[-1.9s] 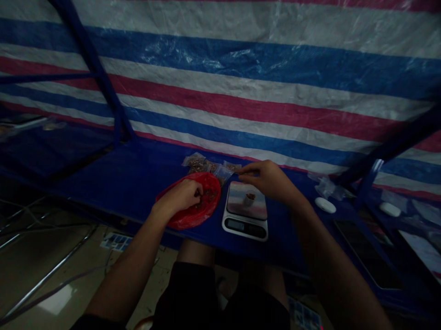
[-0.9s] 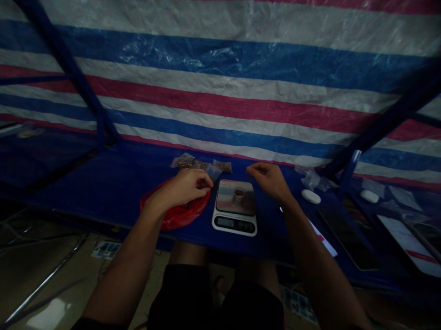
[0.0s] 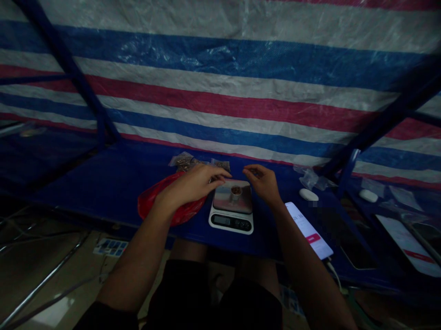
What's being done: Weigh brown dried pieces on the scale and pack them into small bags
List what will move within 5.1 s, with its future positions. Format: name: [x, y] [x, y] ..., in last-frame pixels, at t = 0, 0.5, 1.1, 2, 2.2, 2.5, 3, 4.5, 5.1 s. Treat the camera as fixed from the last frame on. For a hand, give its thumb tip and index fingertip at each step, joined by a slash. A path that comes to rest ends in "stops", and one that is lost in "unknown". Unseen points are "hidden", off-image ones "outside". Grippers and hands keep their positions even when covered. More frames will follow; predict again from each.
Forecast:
red plastic bag: [164, 199] [171, 197] [172, 189] [168, 198] [173, 198] [172, 197] [156, 195] [169, 204] [174, 206]
left hand: [224, 182]/[233, 179] [164, 199]/[159, 188] [155, 186]/[162, 180] [181, 192]/[184, 192] [183, 192]/[184, 195] [178, 190]/[184, 194] [200, 190]/[203, 193] [187, 195]/[192, 197] [185, 200]/[192, 200]
right hand: [244, 170]/[244, 169] [190, 199]/[183, 203] [188, 201]/[183, 204] [197, 186]/[195, 193] [220, 180]/[215, 184] [237, 186]/[234, 190] [235, 188]/[230, 188] [196, 190]/[192, 194] [195, 192]/[193, 194]

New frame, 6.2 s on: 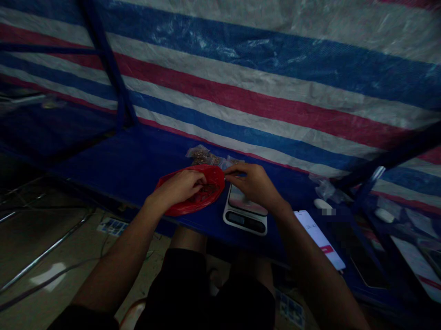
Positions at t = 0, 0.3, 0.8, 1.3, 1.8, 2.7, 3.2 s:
red plastic bag: [194, 192] [193, 191] [181, 189] stops
left hand: [200, 186]/[206, 187] [202, 188]/[206, 188] [245, 185]/[251, 183] [252, 188]/[258, 182] [255, 188]/[261, 183] [239, 188]/[240, 192] [255, 186]/[255, 188]
right hand: [227, 178]/[221, 177] [258, 185]/[252, 186] [256, 191]/[252, 191] [259, 188]/[254, 186] [266, 183]/[261, 181] [267, 166]/[263, 165] [263, 170]/[258, 168]

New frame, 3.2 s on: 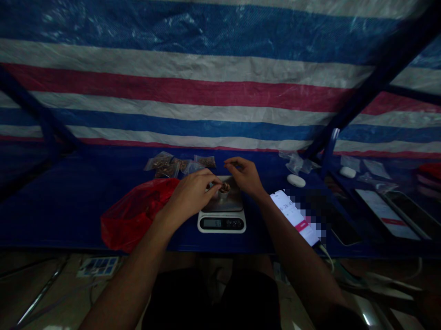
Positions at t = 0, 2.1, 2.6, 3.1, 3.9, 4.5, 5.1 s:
small clear plastic cup: [224, 192] [224, 192] [224, 192] [224, 192] [225, 189] [225, 176] [224, 175]
small clear zip bag of brown pieces: [193, 168] [193, 168] [193, 168] [193, 168] [195, 166] [196, 165] [207, 183]

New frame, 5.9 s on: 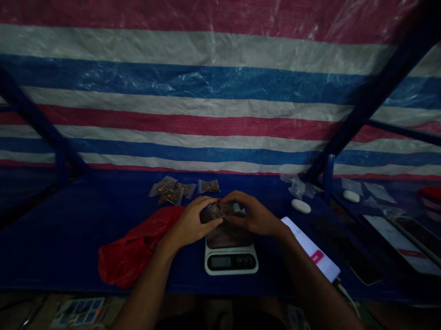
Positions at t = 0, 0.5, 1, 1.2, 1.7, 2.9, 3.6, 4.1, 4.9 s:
small clear plastic cup: [231, 210] [227, 205] [228, 200] [226, 203] [229, 215] [230, 223] stops
small clear zip bag of brown pieces: [213, 214] [214, 211] [214, 209] [213, 208] [196, 204] [210, 206] [214, 210] [214, 213] [208, 206]
left hand: [220, 219]/[221, 202] [220, 217]/[221, 201] [219, 215]/[221, 194] [218, 215]/[221, 193] [184, 187]/[195, 178] [207, 196]/[212, 195] [208, 198]/[210, 201] [209, 200]/[211, 203] [207, 199]/[207, 201]
right hand: [226, 219]/[222, 206] [226, 211]/[222, 198] [228, 208]/[230, 196] [227, 210]/[228, 198] [229, 223]/[226, 211] [217, 194]/[218, 198] [217, 197]/[220, 204] [216, 201]/[217, 205] [214, 201]/[216, 203]

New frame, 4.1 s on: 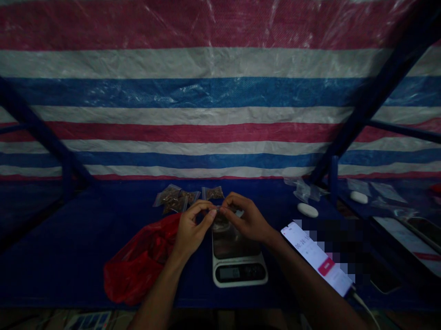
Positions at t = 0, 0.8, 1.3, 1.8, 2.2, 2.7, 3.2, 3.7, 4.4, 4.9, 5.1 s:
red plastic bag: [139, 261] [139, 261] [139, 261] [162, 249] [172, 243] [176, 244] [169, 248] [170, 249] [159, 244] [148, 249] [156, 248]
small clear zip bag of brown pieces: [220, 221] [218, 214] [216, 214] [241, 197] hidden hidden hidden [236, 209] stops
small clear zip bag of brown pieces: [213, 192] [213, 192] [213, 192] [213, 192] [210, 193] [213, 185] [204, 220] hidden hidden [207, 213] [216, 212]
right hand: [221, 210]/[223, 214] [220, 211]/[222, 212] [222, 206]/[223, 209] [236, 197]/[236, 192] [211, 198]/[207, 186] [207, 191]/[208, 178] [193, 209]/[198, 209] [200, 215]/[201, 215] [198, 216]/[198, 217] [177, 197]/[178, 204] [190, 202]/[191, 208]

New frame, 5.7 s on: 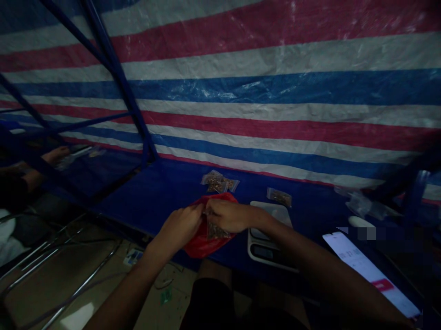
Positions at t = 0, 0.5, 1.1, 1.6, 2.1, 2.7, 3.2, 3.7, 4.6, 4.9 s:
red plastic bag: [205, 231] [217, 220] [219, 227] [219, 227] [219, 227] [219, 227] [220, 218] stops
small clear zip bag of brown pieces: [217, 228] [231, 208] [224, 207] [220, 212] [220, 214] [208, 202] [215, 209] [218, 207] stops
left hand: [198, 217]/[203, 213] [211, 223]/[217, 208] [222, 201]/[220, 210] [218, 202]/[219, 214] [211, 211]/[212, 220] [216, 204]/[216, 195] [217, 222]/[215, 204] [218, 217]/[220, 205] unknown
right hand: [211, 217]/[209, 221] [225, 196]/[224, 201] [220, 205]/[216, 200] [215, 213]/[218, 204] [221, 210]/[226, 205] [216, 200]/[220, 194] [235, 197]/[231, 199] [239, 189]/[237, 187] [274, 195]/[275, 186] [276, 194]/[276, 188]

